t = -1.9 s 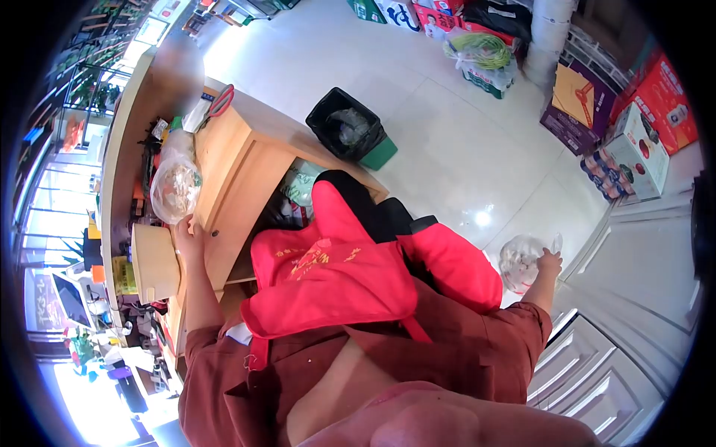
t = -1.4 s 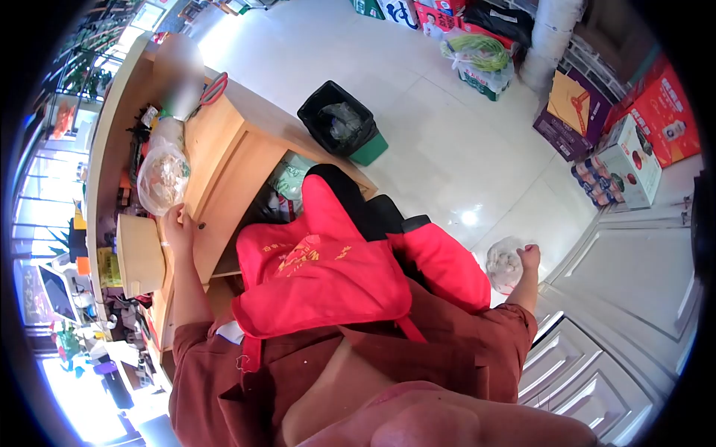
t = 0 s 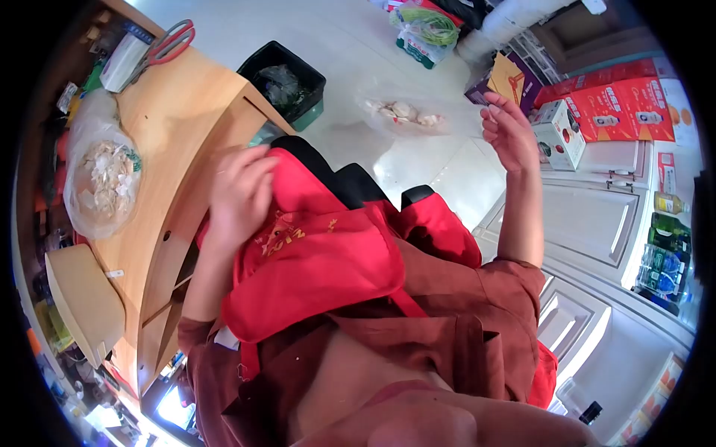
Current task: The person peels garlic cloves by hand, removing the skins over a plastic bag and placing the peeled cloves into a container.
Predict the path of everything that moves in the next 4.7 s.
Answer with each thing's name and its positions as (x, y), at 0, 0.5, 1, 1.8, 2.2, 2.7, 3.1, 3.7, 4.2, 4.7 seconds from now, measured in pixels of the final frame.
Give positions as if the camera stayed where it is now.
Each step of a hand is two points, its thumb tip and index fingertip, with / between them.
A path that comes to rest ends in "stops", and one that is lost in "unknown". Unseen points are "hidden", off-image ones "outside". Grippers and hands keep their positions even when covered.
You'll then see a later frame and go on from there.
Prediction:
clear plastic bag of garlic bulbs: (409, 115) (313, 178) (314, 222) (370, 142) (399, 169) (364, 154) hidden hidden hidden hidden
white garlic bulb: hidden hidden hidden (312, 146) (267, 167) (124, 224) (113, 236) (92, 216) (91, 186) (92, 194)
left hand: (265, 174)/(272, 160) (344, 153)/(350, 144) (377, 174)/(379, 188) (322, 162)/(315, 141) (280, 182)/(267, 162) (143, 239)/(121, 225) (128, 245)/(110, 233) (103, 219)/(92, 207) (99, 191)/(89, 176) (100, 193)/(88, 179)
right hand: (494, 108)/(487, 96) (500, 214)/(442, 47) (474, 301)/(440, 141) (541, 109)/(527, 73) (428, 130)/(427, 121) (401, 107)/(405, 107) (344, 100)/(347, 102) (333, 109)/(337, 110) (203, 5)/outside (81, 194)/(82, 181)

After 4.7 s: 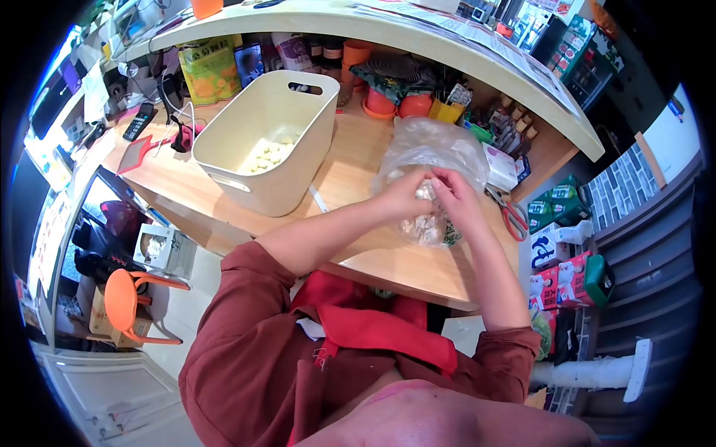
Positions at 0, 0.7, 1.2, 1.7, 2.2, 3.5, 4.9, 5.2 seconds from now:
left hand: (433, 206)/(435, 180) (425, 170)/(433, 177) (433, 185)/(428, 179) (435, 194)/(426, 174) (436, 199)/(426, 176) (429, 179)/(429, 181) (425, 179)/(435, 180) (428, 185)/(432, 176)
right hand: (434, 181)/(434, 171) (435, 198)/(436, 184) (437, 190)/(438, 188) (436, 186)/(439, 188) (436, 186)/(436, 187) (435, 194)/(437, 183) (454, 199)/(456, 187) (454, 194)/(452, 176)

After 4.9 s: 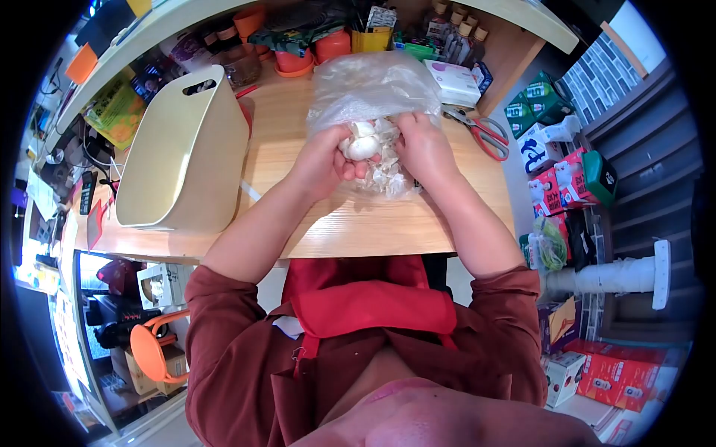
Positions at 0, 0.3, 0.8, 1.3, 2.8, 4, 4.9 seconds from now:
white garlic bulb: (360, 142) (356, 131) (355, 142) (361, 153) (367, 136) stops
left hand: (353, 131)/(369, 126) (361, 136)/(365, 122) (367, 144)/(370, 120) (368, 136)/(372, 138) (368, 135)/(370, 127) (368, 142)/(366, 122) (358, 133)/(360, 120)
right hand: (403, 139)/(401, 124) (399, 134)/(388, 114) (377, 154)/(370, 136) (381, 152)/(386, 144) (387, 127)/(378, 123) (382, 142)/(381, 121) (395, 131)/(392, 124)

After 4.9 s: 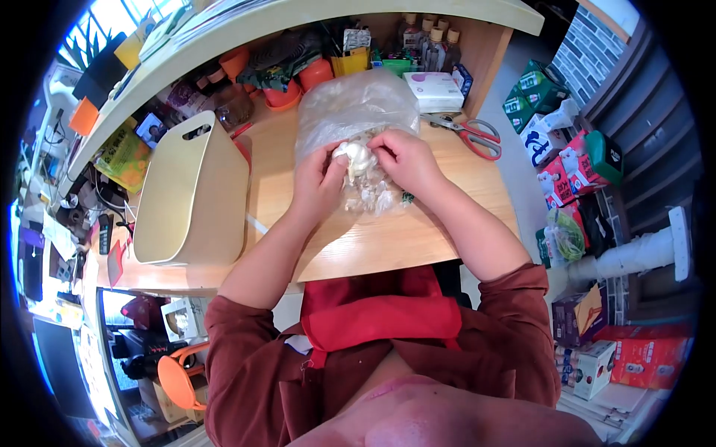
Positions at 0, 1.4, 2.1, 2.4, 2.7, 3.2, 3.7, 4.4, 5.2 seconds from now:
white garlic bulb: (356, 158) (360, 162) (384, 151) (375, 162) (375, 166) (385, 183) (389, 198) stops
yellowish garlic clove: hidden hidden (335, 154) (333, 154) (332, 159) (332, 159) (332, 161) (344, 159) (351, 161)
right hand: (378, 150)/(374, 144) (360, 151)/(363, 153) (389, 125)/(376, 132) (362, 163)/(363, 158) (366, 173)/(366, 160) (382, 195)/(373, 185) (396, 207)/(384, 200) (374, 174)/(366, 163) (351, 166)/(364, 169)

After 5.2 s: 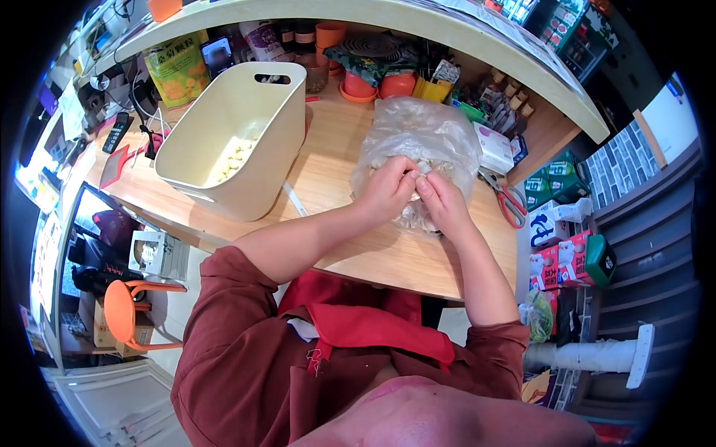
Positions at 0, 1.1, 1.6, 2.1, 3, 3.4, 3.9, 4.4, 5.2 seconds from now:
yellowish garlic clove: (416, 179) (431, 175) (422, 181) (422, 182) (422, 188) stops
left hand: (415, 175)/(412, 173) (413, 163)/(414, 176) (420, 182)/(416, 185) (421, 183)/(416, 182) (418, 186)/(417, 185) (417, 189)/(416, 185) stops
right hand: (417, 183)/(422, 190) (432, 180)/(423, 168) (423, 189)/(419, 173) (421, 190)/(420, 176) (425, 192)/(426, 183) stops

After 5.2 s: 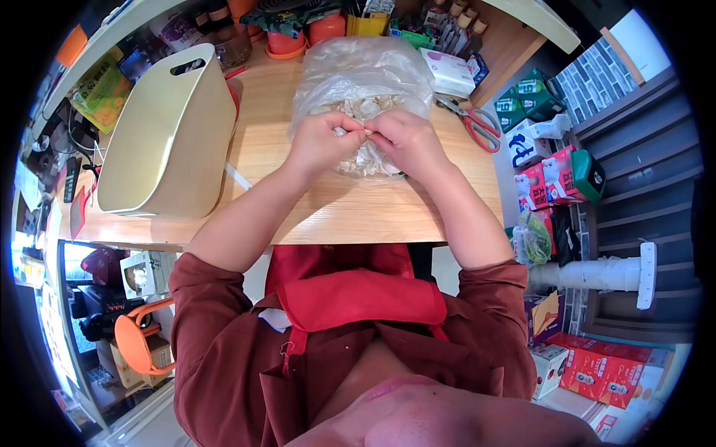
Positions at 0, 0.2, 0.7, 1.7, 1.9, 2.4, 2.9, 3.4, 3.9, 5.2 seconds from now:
yellowish garlic clove: (368, 132) (368, 132) (369, 132) (368, 131) (370, 128) (384, 110) (367, 124) (365, 130) (367, 125) (371, 123)
left hand: (362, 137)/(361, 134) (359, 137)/(360, 133) (361, 136)/(362, 134) (357, 133)/(354, 127) (351, 131)/(349, 125) (345, 121)/(345, 117) (360, 127)/(358, 119) (354, 130)/(356, 125) (348, 122)/(351, 121) (363, 133)/(364, 122)
right hand: (373, 136)/(375, 130) (373, 136)/(374, 131) (373, 136)/(375, 131) (370, 140)/(374, 129) (374, 135)/(375, 123) (384, 115)/(375, 103) (369, 130)/(373, 121) (366, 135)/(370, 124) (366, 133)/(369, 121) (373, 131)/(371, 115)

